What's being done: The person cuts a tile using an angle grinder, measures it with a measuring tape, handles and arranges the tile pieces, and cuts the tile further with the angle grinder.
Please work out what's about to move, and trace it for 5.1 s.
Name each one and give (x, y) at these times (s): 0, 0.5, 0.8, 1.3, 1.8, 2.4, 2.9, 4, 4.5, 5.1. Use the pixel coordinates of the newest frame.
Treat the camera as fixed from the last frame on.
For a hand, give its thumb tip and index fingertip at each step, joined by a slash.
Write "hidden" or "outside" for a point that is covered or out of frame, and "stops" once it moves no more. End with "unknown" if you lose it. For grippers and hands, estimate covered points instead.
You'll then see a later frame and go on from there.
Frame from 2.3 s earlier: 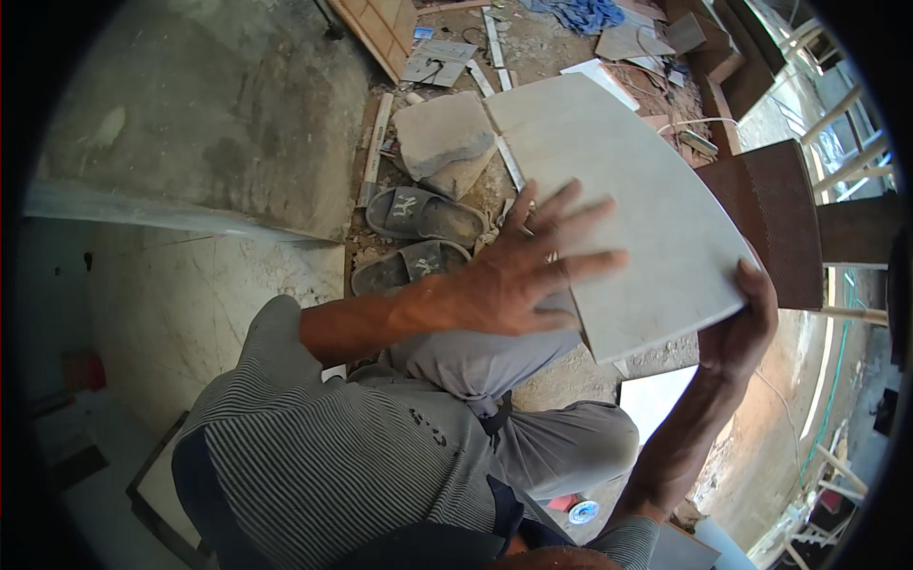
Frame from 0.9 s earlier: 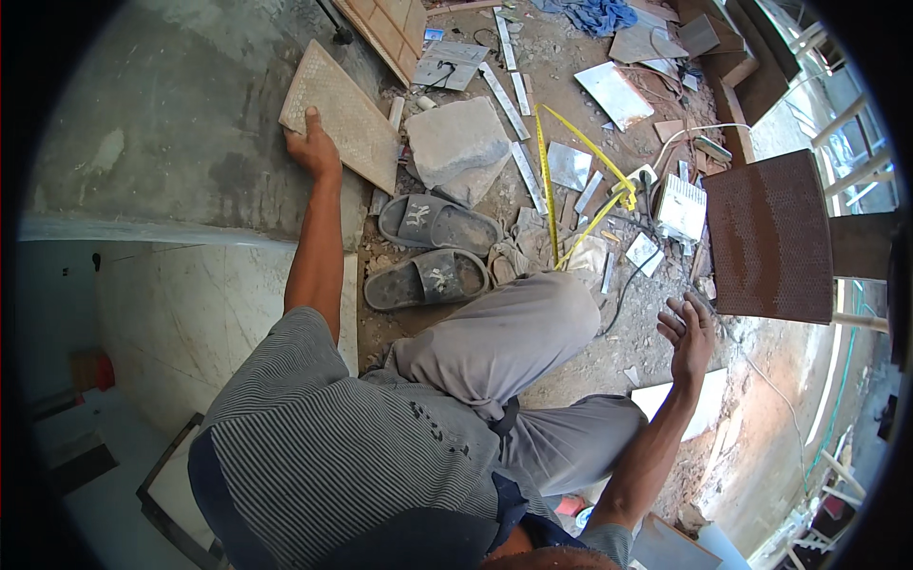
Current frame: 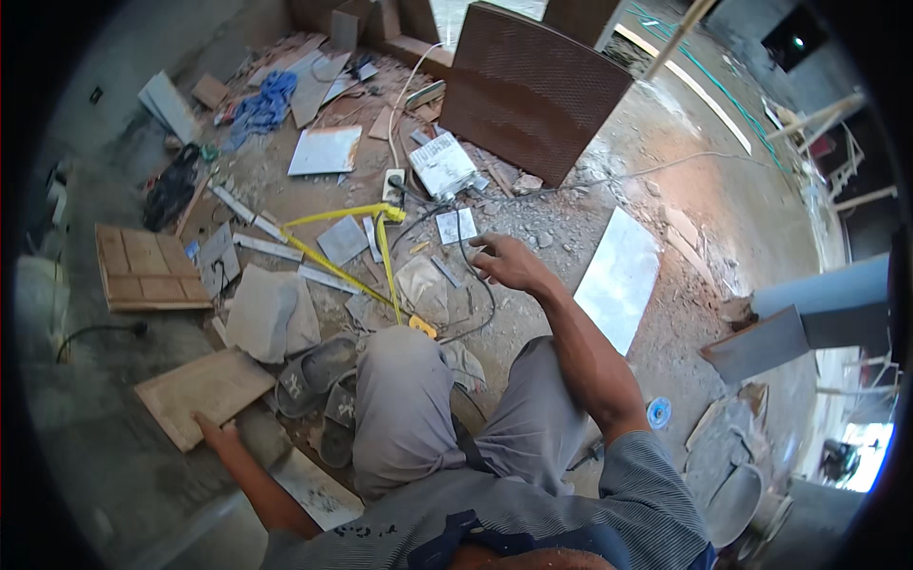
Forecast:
grey cut tile with tan back: (204, 395) (204, 399) (200, 413) (184, 356) (174, 345) (179, 349) (169, 351) stops
large grey square tile with brown back: (531, 94) (531, 94) (531, 94) (531, 94) (531, 94) (531, 94) (531, 94) (528, 99) (531, 95) (465, 109)
left hand: (185, 414)/(194, 413) (201, 411)/(211, 408) (210, 420)/(212, 420) (180, 363)/(183, 369) (169, 348)/(174, 356) (179, 356)/(186, 365) (186, 369)/(191, 370) (575, 64)/(578, 46) (582, 62)/(582, 49) (439, 56)/(426, 51)
right hand: (471, 259)/(471, 246) (478, 266)/(478, 250) (473, 258)/(473, 243) (486, 256)/(487, 239) (485, 259)/(487, 244) (487, 264)/(489, 249) (478, 266)/(479, 252) (614, 377)/(628, 341) (666, 364)/(672, 349) (566, 160)/(527, 171)

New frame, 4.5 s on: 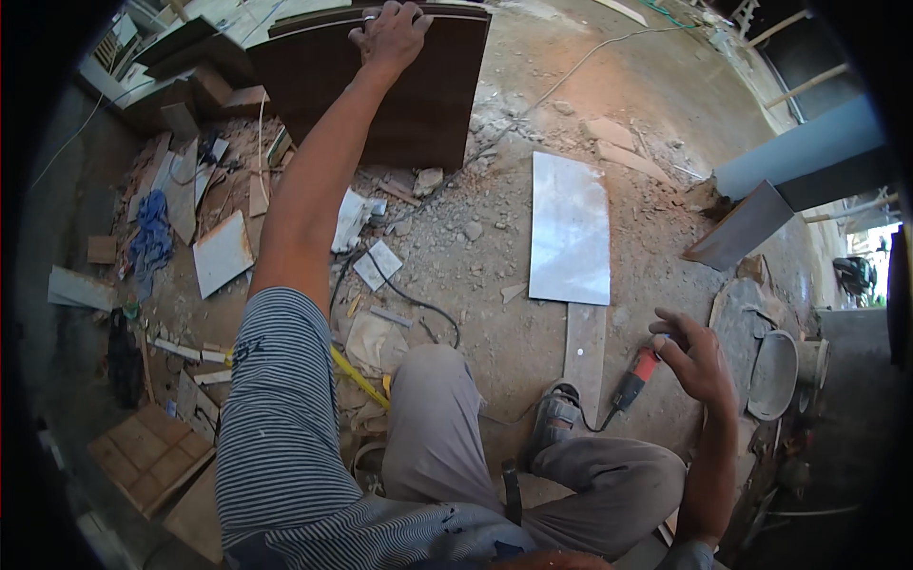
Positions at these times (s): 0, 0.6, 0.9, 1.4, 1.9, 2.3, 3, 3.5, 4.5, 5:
large grey square tile with brown back: (385, 88) (320, 144) (336, 192) (464, 270) (567, 282) (584, 263) (648, 299) (672, 290) (681, 287) (673, 295)
narrow grey tile with dust-stained cut edge: (571, 228) (571, 228) (571, 228) (571, 228) (571, 228) (571, 228) (571, 228) (571, 228) (565, 230) (510, 239)
left hand: (421, 24)/(413, 10) (260, 115)/(248, 114) (287, 208)/(289, 189) (269, 322)/(305, 294) (471, 280)/(470, 290) (520, 260)/(516, 270) (611, 247)/(602, 261) (651, 238)/(645, 244) (521, 241)/(509, 250) (442, 239)/(445, 251)
right hand: (656, 342)/(658, 314) (451, 153)/(417, 180) (435, 201)/(414, 192) (600, 339)/(570, 302) (655, 351)/(640, 326) (674, 331)/(660, 313) (711, 380)/(701, 354) (723, 342)/(701, 317) (717, 321)/(715, 309) (712, 342)/(714, 323)

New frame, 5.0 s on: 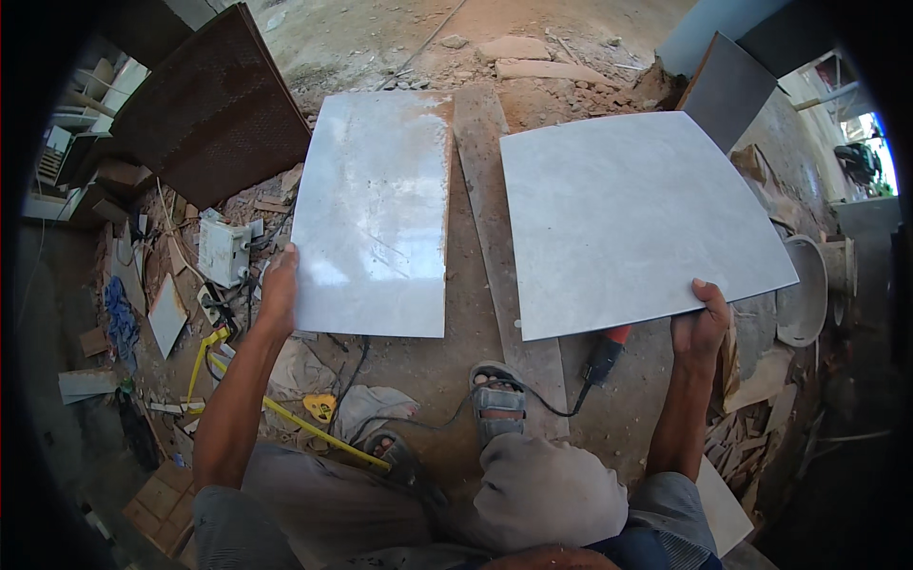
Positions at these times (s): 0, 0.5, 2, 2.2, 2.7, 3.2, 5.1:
large grey square tile with brown back: (635, 221) (546, 221) (523, 196) stops
narrow grey tile with dust-stained cut edge: (375, 214) (358, 236) (447, 218) (443, 221) (436, 226) stops
left hand: (296, 244)/(315, 251) (272, 287)/(292, 288) (416, 271)/(408, 268) (415, 278)/(405, 273) (407, 284)/(398, 275) (407, 289)/(405, 284) (392, 193)/(384, 187)
right hand: (698, 283)/(702, 251) (578, 285)/(579, 250) (527, 287)/(536, 268) (525, 288)/(535, 268) (516, 290)/(525, 271) (514, 304)/(525, 262) (514, 287)/(524, 264)

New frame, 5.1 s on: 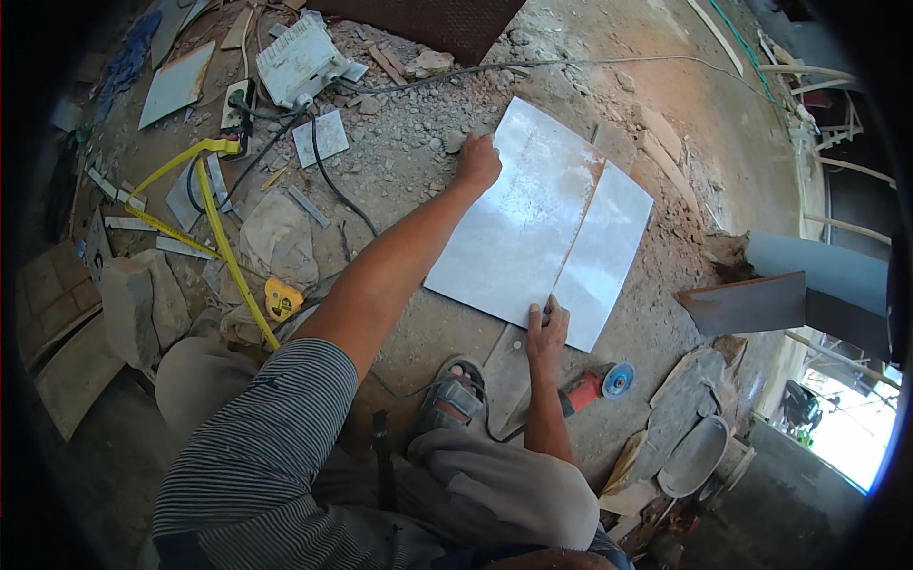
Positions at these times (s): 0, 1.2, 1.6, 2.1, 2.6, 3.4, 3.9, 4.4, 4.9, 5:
left hand: (497, 150)/(494, 138) (500, 146)/(499, 139) (501, 149)/(499, 139) (454, 211)/(457, 196) (431, 282)/(426, 271) stops
right hand: (533, 309)/(552, 297) (577, 235)/(590, 228) (577, 235)/(589, 229) (558, 271)/(575, 258) (529, 325)/(541, 310) stops

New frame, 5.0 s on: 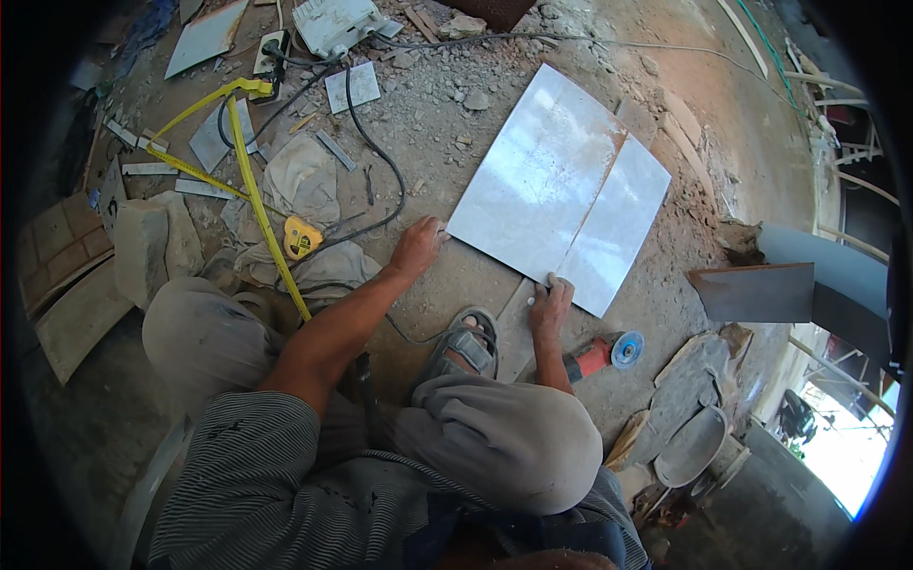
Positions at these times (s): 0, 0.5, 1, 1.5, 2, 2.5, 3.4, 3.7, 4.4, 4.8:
red angle grinder with blue disc: (595, 358) (595, 358) (595, 358) (611, 360) (602, 364) (610, 286) (659, 264) (628, 260) (589, 246) (585, 244)
left hand: (445, 236)/(441, 226) (465, 194)/(461, 180) (479, 154)/(479, 137) (451, 181)/(449, 166) (452, 198)/(443, 179) (571, 276)/(569, 263) (606, 196)/(597, 212) (582, 211)/(594, 239) (535, 192)/(559, 220) (538, 191)/(560, 216)
right hand: (538, 286)/(550, 275) (536, 288)/(548, 274) (532, 287)/(546, 274) (571, 351)/(608, 360) (561, 364)/(583, 374) (551, 319)/(566, 276) (603, 273)/(587, 235) (559, 285)/(572, 240) (514, 274)/(531, 230) (516, 273)/(535, 224)

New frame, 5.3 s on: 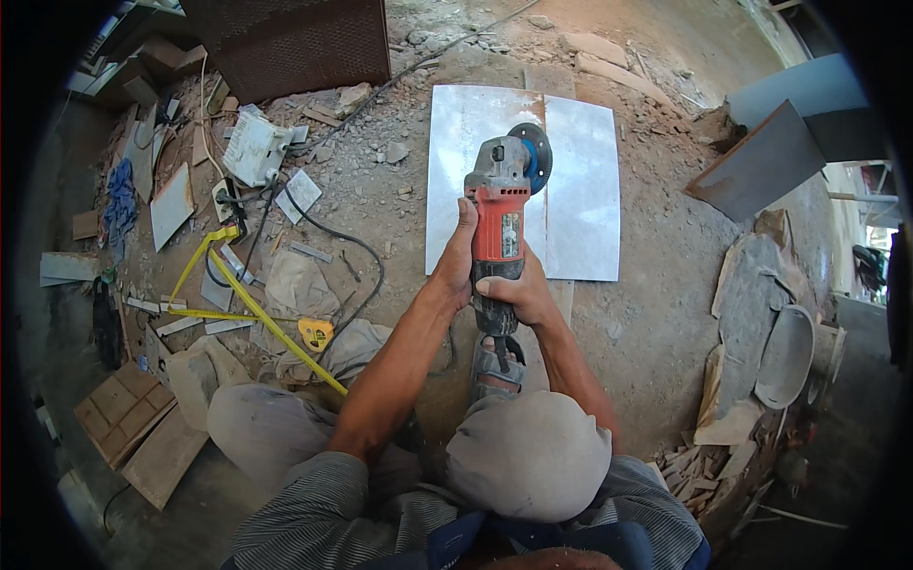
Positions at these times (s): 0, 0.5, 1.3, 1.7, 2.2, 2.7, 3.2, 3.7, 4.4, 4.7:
red angle grinder with blue disc: (501, 228) (502, 228) (559, 185) (529, 126) (520, 115) (521, 117) (524, 133) (525, 149) (521, 167) (522, 176)
left hand: (458, 199)/(509, 207) (466, 197)/(508, 206) (500, 208)/(495, 159) (479, 214)/(486, 158) unknown
right hand: (483, 283)/(487, 233) (487, 282)/(488, 237) (540, 220)/(554, 201) (514, 156)/(526, 146) (503, 140)/(512, 128) (504, 141)/(514, 132) (510, 158)/(518, 148) (507, 178)/(517, 165) (506, 200)/(520, 185) (508, 209)/(522, 193)

